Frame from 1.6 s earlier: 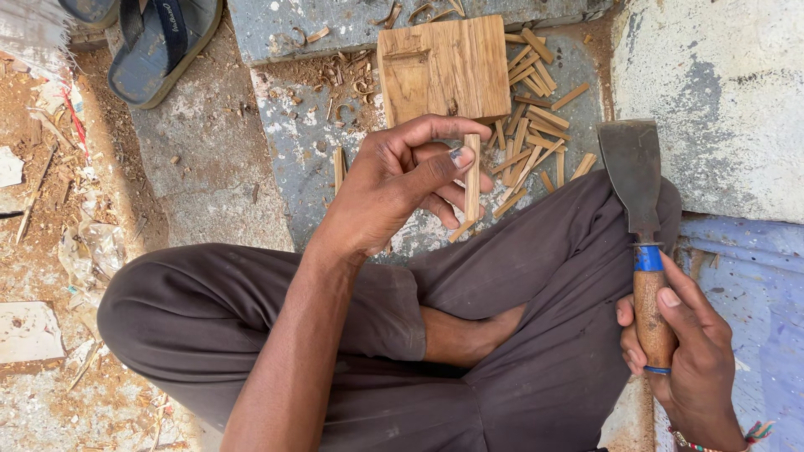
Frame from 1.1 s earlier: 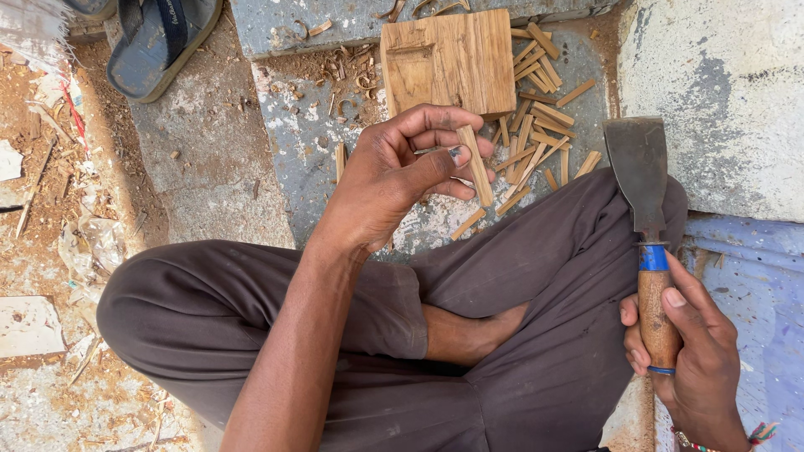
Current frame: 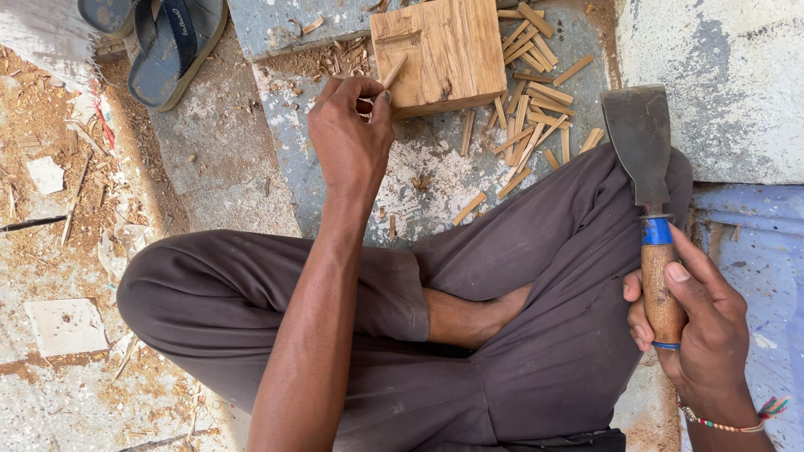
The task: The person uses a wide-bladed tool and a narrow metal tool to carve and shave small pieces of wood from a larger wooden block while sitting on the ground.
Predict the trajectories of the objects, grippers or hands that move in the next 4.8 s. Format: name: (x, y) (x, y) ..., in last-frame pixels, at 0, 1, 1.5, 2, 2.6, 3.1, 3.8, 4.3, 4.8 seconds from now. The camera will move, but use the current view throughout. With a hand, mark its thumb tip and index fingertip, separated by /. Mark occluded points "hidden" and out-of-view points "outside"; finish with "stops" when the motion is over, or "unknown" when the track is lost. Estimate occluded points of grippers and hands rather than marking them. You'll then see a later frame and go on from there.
wide-bladed chisel with wooden handle and blue collar: (655, 213) (661, 216) (625, 216) (441, 214) (428, 221) (434, 218) (447, 216) (491, 210) (467, 225)
small wooden strip: (392, 75) (396, 71) (402, 67) (395, 74) (390, 86) (395, 82) (403, 64) (398, 72) (404, 87)
left hand: (381, 98)/(378, 89) (383, 91)/(382, 89) (394, 71)/(386, 82) (387, 77)/(381, 85) (382, 92)/(377, 96) (391, 86)/(383, 93) (399, 71)/(391, 73) (393, 76)/(384, 81) (400, 95)/(390, 106)
right hand: (675, 267)/(661, 223) (681, 271)/(665, 226) (636, 274)/(632, 226) (462, 259)/(455, 219) (450, 265)/(441, 227) (455, 259)/(444, 228) (465, 262)/(458, 227) (495, 241)/(494, 212) (477, 263)/(474, 226)

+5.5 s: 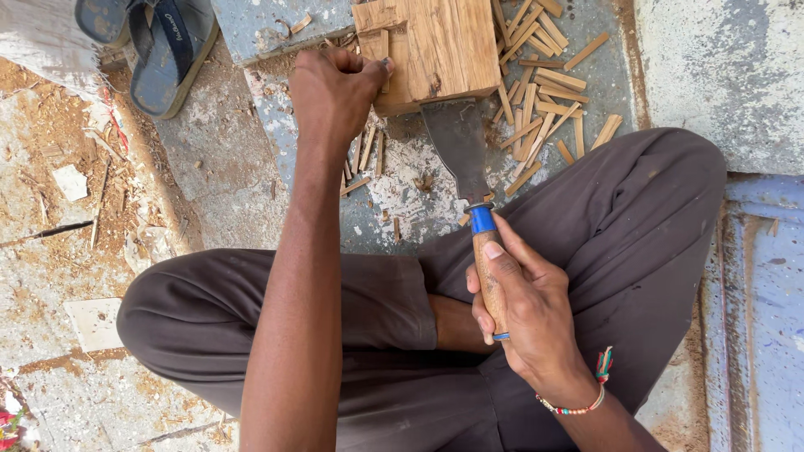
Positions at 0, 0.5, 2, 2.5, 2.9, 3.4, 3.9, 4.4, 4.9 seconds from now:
wide-bladed chisel with wooden handle and blue collar: (480, 211) (477, 214) (680, 210) (686, 214) (680, 209) (675, 205) (679, 203) (477, 216) (414, 212)
large wooden block: (428, 51) (428, 51) (462, 29) (380, 60) (431, 44) (417, 43) stops
left hand: (381, 67)/(372, 80) (383, 58)/(369, 71) (449, 107)/outside (378, 130)/(359, 21) (417, 120)/(410, 8) (395, 54)/(368, 61) (375, 56)/(366, 61) (382, 47)/(369, 56) (376, 47)/(362, 58)
right hand: (490, 248)/(484, 214) (483, 251)/(480, 211) (682, 271)/(671, 227) (686, 277)/(676, 232) (681, 269)/(669, 223) (681, 267)/(667, 226) (676, 264)/(673, 222) (489, 277)/(491, 225) (429, 259)/(426, 218)

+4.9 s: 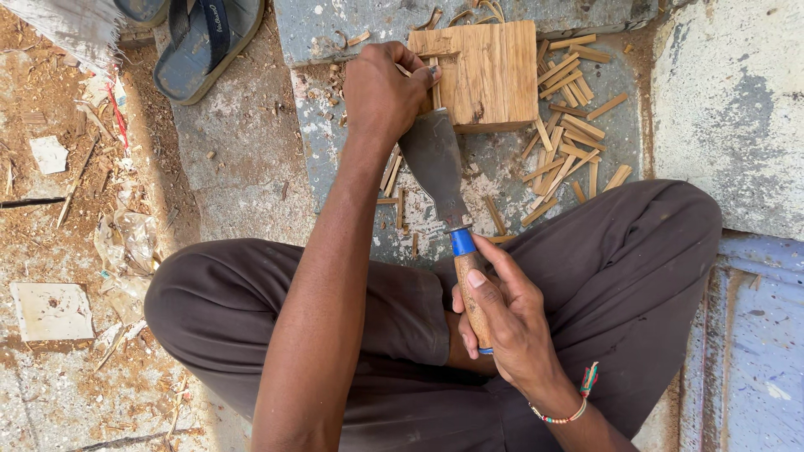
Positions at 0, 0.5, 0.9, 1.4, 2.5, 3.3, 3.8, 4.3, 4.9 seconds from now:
wide-bladed chisel with wooden handle and blue collar: (459, 229) (460, 228) (461, 214) (457, 163) (467, 210) (520, 216) (535, 235) (518, 235) (470, 245)
left hand: (435, 71)/(419, 79) (439, 221)/(455, 181) (431, 214)/(455, 171) (419, 152)/(453, 109) (436, 206)/(458, 163) (447, 179)/(450, 151) (446, 96)/(433, 74) (424, 85)/(424, 94) (414, 74)/(410, 79)
right hand: (472, 275)/(465, 236) (477, 267)/(463, 234) (478, 253)/(461, 226) (473, 192)/(454, 170) (485, 238)/(465, 218) (539, 255)/(521, 216) (546, 277)/(534, 240) (529, 278)/(522, 241) (485, 290)/(473, 249)

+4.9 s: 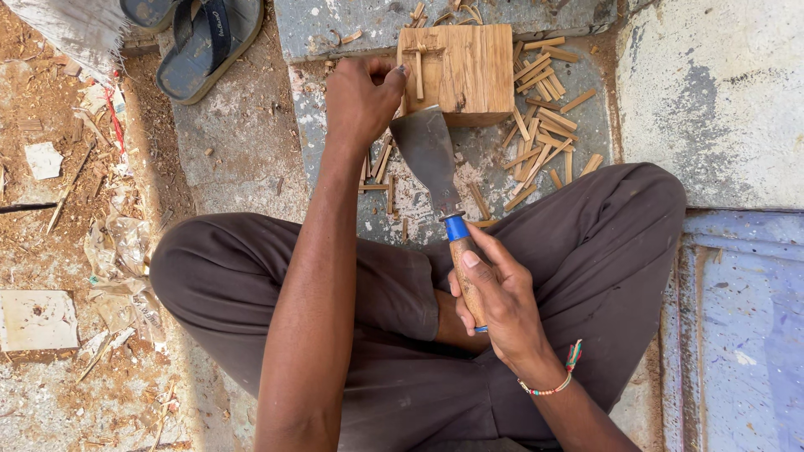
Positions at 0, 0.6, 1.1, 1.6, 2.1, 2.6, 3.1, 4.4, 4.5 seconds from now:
wide-bladed chisel with wooden handle and blue collar: (452, 217) (446, 204) (471, 230) (475, 237) (486, 229) (453, 210) (448, 213) (447, 208) (447, 206)
small wooden strip: (418, 75) (420, 73) (422, 73) (424, 122) (424, 80) stops
left hand: (400, 68)/(396, 74) (406, 83)/(399, 85) (427, 84)/(413, 81) (399, 120)/(405, 109) (423, 84)/(413, 94) (421, 80)/(409, 84) (417, 84)/(409, 86) (412, 69)/(407, 70) (410, 77)/(402, 72)
right hand: (466, 255)/(456, 224) (462, 236)/(452, 209) (483, 267)/(476, 236) (488, 274)/(480, 244) (495, 273)/(492, 239) (471, 247)/(461, 218) (468, 250)/(458, 221) (470, 238)/(451, 217) (470, 238)/(451, 217)

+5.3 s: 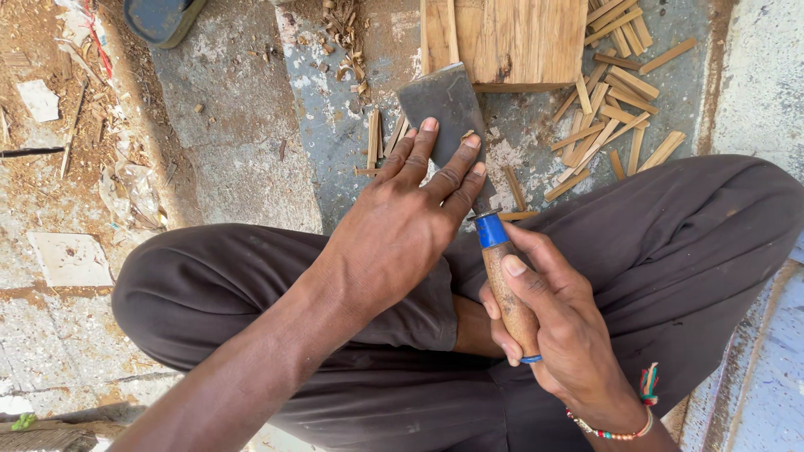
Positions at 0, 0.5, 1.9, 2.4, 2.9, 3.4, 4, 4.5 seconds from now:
wide-bladed chisel with wooden handle and blue collar: (485, 215) (471, 212) (496, 217) (494, 204) (490, 218) (523, 194) (501, 210) (492, 192)
left hand: (442, 211)/(473, 167) (431, 204)/(470, 160) (467, 218)/(478, 168) (460, 199)/(485, 151) (460, 210)/(475, 167) (491, 179)/(498, 140) (470, 199)/(477, 161) (458, 182)/(485, 136)
right hand: (512, 259)/(488, 228) (493, 259)/(469, 221) (523, 257)/(496, 221) (524, 247)/(494, 211) (515, 252)/(487, 216) (557, 224)/(522, 191) (533, 252)/(500, 230) (522, 232)/(494, 197)

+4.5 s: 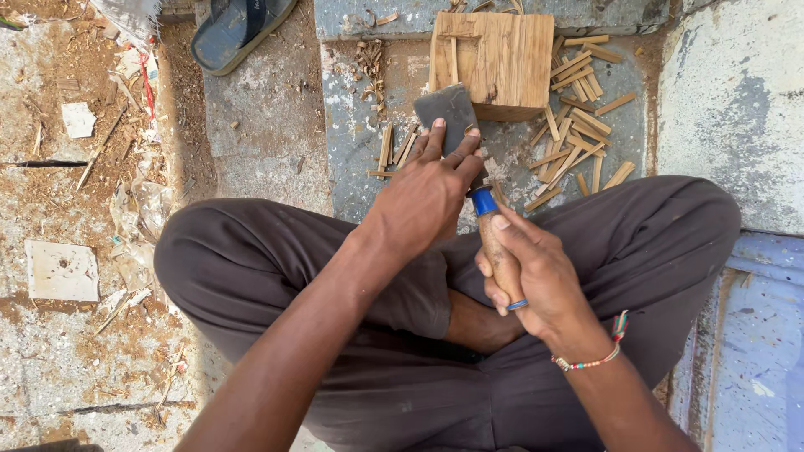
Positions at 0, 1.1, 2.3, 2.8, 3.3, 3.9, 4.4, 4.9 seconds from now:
wide-bladed chisel with wooden handle and blue collar: (480, 195) (475, 200) (482, 158) (475, 176) (502, 183) (666, 236) stops
small wooden strip: (454, 60) (454, 60) (454, 60) (454, 60) (454, 60) (471, 68) (456, 73) (425, 104)
left hand: (453, 187)/(475, 151) (447, 196)/(466, 160) (452, 152)/(482, 109) (447, 169)/(474, 127) (450, 161)/(466, 129) (474, 86)/(456, 52) (447, 86)/(447, 89) (410, 87)/(417, 82)
right hand: (503, 222)/(481, 203) (491, 221)/(467, 209) (495, 171)/(472, 166) (486, 189)/(466, 179) (520, 210)/(493, 210) (670, 280)/(663, 250) (670, 276)/(659, 247) (673, 273)/(665, 247)

